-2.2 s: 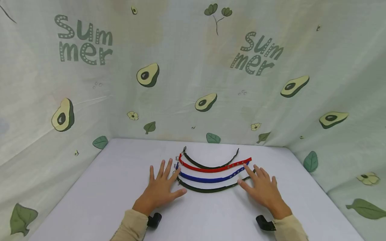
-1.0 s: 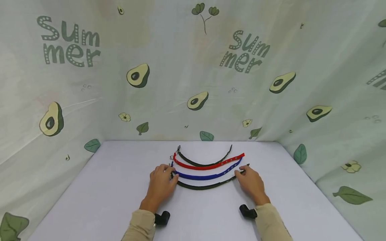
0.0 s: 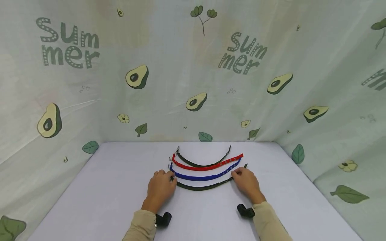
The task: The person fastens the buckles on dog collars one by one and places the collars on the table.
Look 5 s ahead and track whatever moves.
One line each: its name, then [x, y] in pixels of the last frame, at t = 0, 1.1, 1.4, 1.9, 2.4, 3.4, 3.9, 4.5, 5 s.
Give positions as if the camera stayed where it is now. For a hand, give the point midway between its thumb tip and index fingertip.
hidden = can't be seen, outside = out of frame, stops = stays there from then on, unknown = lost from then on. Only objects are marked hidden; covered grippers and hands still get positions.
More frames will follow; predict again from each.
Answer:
dark green dog collar: [205, 188] [207, 189] [207, 188] [205, 188] [208, 190] [214, 200] [212, 201] [210, 206] [210, 208]
left hand: [175, 180] [177, 181] [176, 180] [174, 180] [172, 174] [186, 172] [185, 169] stops
right hand: [236, 175] [238, 176] [238, 175] [238, 175] [240, 172] [244, 165] [237, 164] [227, 166] [222, 166]

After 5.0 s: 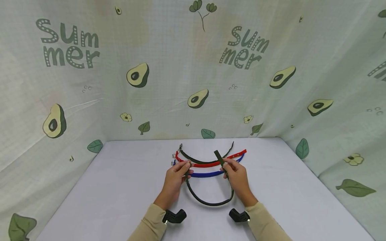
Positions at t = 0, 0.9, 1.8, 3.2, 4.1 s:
left hand: [190, 165] [194, 165] [197, 166] [201, 167] [205, 168]
right hand: [225, 163] [214, 170] [211, 171] [208, 171] [205, 172]

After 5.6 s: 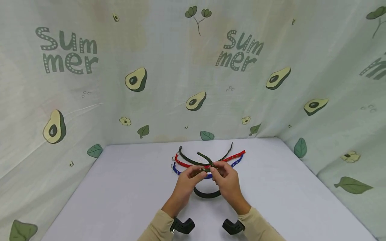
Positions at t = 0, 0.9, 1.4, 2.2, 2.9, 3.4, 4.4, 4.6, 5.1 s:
dark green dog collar: [208, 195] [207, 201] [206, 201] [205, 202] [203, 203] [204, 202] [204, 205] stops

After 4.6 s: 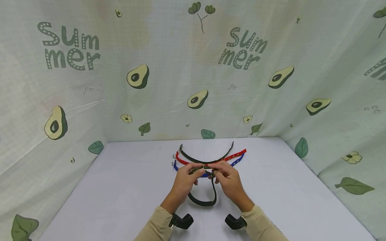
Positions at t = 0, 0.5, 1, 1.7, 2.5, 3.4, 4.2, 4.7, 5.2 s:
dark green dog collar: [204, 204] [206, 204] [206, 205] [206, 204] [209, 204] [209, 196] [209, 199] stops
left hand: [205, 170] [205, 170] [204, 169] [201, 167] [203, 168] [197, 164] [211, 172] stops

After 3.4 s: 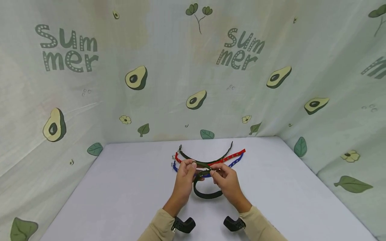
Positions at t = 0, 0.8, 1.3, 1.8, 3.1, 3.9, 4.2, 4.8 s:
dark green dog collar: [208, 196] [209, 200] [208, 200] [208, 200] [208, 202] [206, 203] stops
left hand: [196, 164] [210, 173] [211, 173] [210, 174] [209, 173] [209, 173] [206, 172] [204, 170]

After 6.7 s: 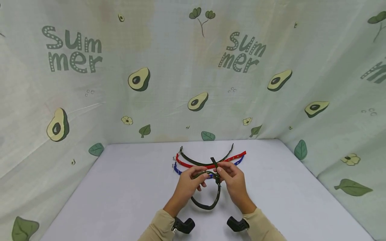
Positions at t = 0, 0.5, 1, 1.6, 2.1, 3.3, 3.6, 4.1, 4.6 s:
right hand: [219, 168] [219, 168] [219, 168] [219, 170] [221, 174] [220, 177] [217, 178] [210, 178] [211, 174]

